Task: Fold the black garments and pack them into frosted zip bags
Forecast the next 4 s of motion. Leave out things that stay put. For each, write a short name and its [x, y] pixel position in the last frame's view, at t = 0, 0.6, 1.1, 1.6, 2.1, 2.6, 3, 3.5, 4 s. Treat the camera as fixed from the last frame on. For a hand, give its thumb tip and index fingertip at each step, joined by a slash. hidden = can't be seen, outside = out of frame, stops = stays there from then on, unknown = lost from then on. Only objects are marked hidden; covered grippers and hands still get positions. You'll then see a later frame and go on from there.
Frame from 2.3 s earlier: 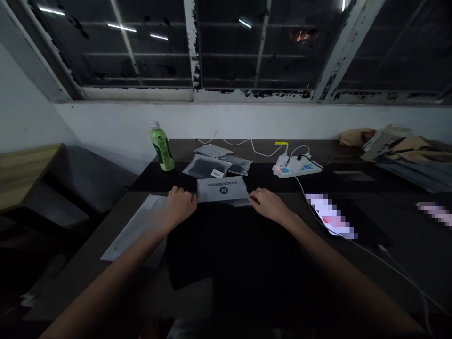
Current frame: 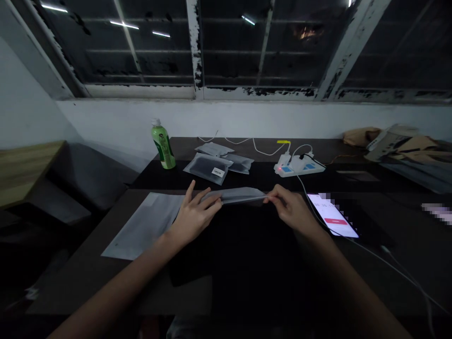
frosted zip bag with ROCKBROS logo: [234, 196] [234, 197] [235, 198] [227, 198] [222, 197] [222, 196] [226, 222] [162, 216] [142, 226]
left hand: [214, 207]/[222, 206] [207, 212]/[215, 210] [203, 212]/[208, 213] [204, 211]/[208, 205] [212, 219]/[220, 216] [189, 189]/[191, 187] [204, 206]/[207, 219] [151, 205]/[144, 215] [126, 214]/[122, 214]
right hand: [271, 197]/[267, 203] [278, 198]/[274, 203] [276, 198]/[273, 202] [249, 212]/[239, 208] [241, 213]/[237, 200] [254, 193]/[239, 186] [246, 203]/[235, 201] [273, 214]/[253, 207] [251, 261]/[255, 254]

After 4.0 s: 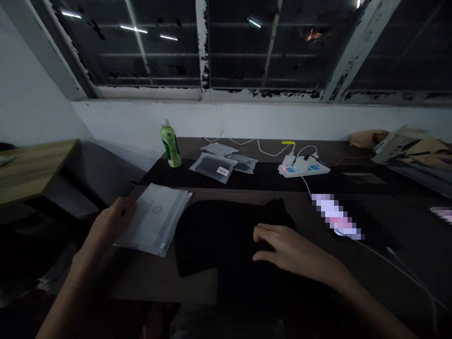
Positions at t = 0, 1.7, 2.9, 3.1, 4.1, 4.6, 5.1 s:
frosted zip bag with barcode label: [213, 167] [213, 167] [213, 167] [213, 167] [213, 167] [217, 167] [227, 247]
black garment: [239, 250] [254, 240] [247, 243] [240, 253] [240, 240] stops
left hand: [136, 207]/[132, 208] [230, 216]/[228, 205] [164, 195]/[183, 179] [189, 203]/[189, 189] [214, 213]/[214, 204] [210, 213]/[212, 205] [201, 191]/[203, 196]
right hand: [255, 254]/[259, 248] [288, 189]/[275, 175] unknown

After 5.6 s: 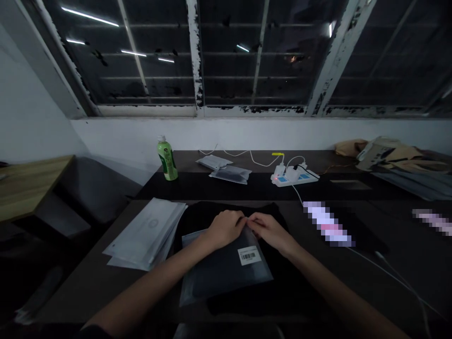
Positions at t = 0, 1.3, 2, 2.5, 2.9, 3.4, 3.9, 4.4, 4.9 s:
frosted zip bag with barcode label: [225, 266] [242, 257] [239, 261] [228, 248] [208, 249] [209, 245] [171, 234] [157, 233] [157, 233]
left hand: [245, 219]/[246, 223] [211, 221]/[203, 231] [210, 225]/[202, 235] [205, 198]/[201, 208] [223, 207]/[223, 203] [185, 234]/[185, 248] [144, 222]/[143, 237] [183, 231]/[177, 230] [218, 264]/[211, 244]
right hand: [242, 221]/[248, 227] [270, 227]/[273, 237] [266, 232]/[270, 243] [269, 231]/[274, 245] [242, 265]/[251, 286] [215, 237]/[225, 245] [246, 242]/[270, 245] [235, 243]/[254, 250] [284, 243]/[282, 238]

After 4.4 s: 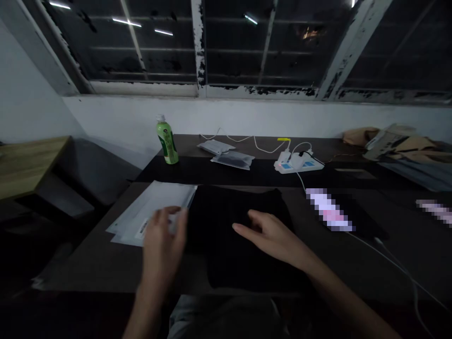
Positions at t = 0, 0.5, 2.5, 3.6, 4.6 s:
left hand: [185, 212]/[179, 212] [220, 244]/[213, 225] [198, 181]/[193, 180] [195, 201]/[197, 189] [208, 208]/[215, 202]
right hand: [238, 225]/[257, 232] [286, 226]/[284, 222] [295, 198]/[293, 194] [254, 231]/[247, 211] [242, 161]/[240, 162]

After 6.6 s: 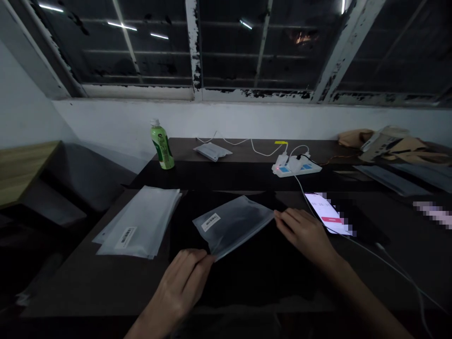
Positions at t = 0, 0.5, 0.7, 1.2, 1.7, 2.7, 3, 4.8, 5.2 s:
frosted zip bag with barcode label: [233, 225] [242, 233] [235, 229] [232, 229] [161, 218] [143, 223] stops
black garment: [242, 262] [242, 262] [242, 262] [242, 262] [242, 262] [242, 262] [242, 262] [244, 237] [241, 245]
left hand: [206, 263]/[215, 257] [216, 237]/[221, 227] [208, 209]/[212, 210] [213, 205]/[212, 214] [130, 210]/[130, 218] [220, 235]/[217, 234] [194, 231]/[185, 222] [185, 187]/[184, 196] [216, 218]/[212, 202]
right hand: [279, 219]/[273, 219] [268, 238]/[265, 242] [265, 228]/[260, 228] [240, 218]/[248, 228] [268, 221]/[279, 229] [272, 231]/[271, 234] [284, 226]/[288, 217] [299, 182]/[298, 181] [261, 216]/[255, 205]

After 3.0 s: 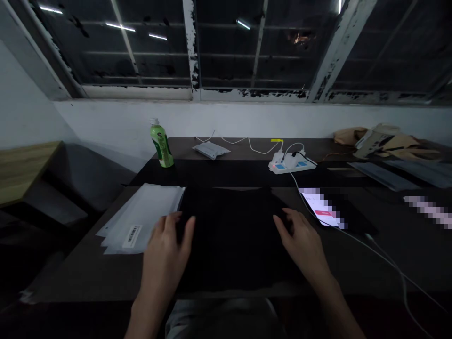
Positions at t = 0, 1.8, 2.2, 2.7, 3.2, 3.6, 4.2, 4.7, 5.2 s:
frosted zip bag with ROCKBROS logo: [211, 150] [211, 150] [211, 150] [211, 150] [215, 154] [220, 160] [246, 214] [243, 217] [235, 218]
black garment: [237, 239] [242, 231] [239, 240] stops
left hand: [193, 222]/[185, 214] [184, 181]/[183, 190] [214, 211]/[210, 197] [213, 226]/[213, 202] [210, 229]/[211, 199] [204, 204]/[207, 200] [206, 200]/[206, 205] [210, 198]/[210, 202] [204, 190]/[200, 200]
right hand: [278, 217]/[282, 210] [292, 176]/[291, 176] [256, 209]/[252, 199] [229, 181]/[230, 185] unknown

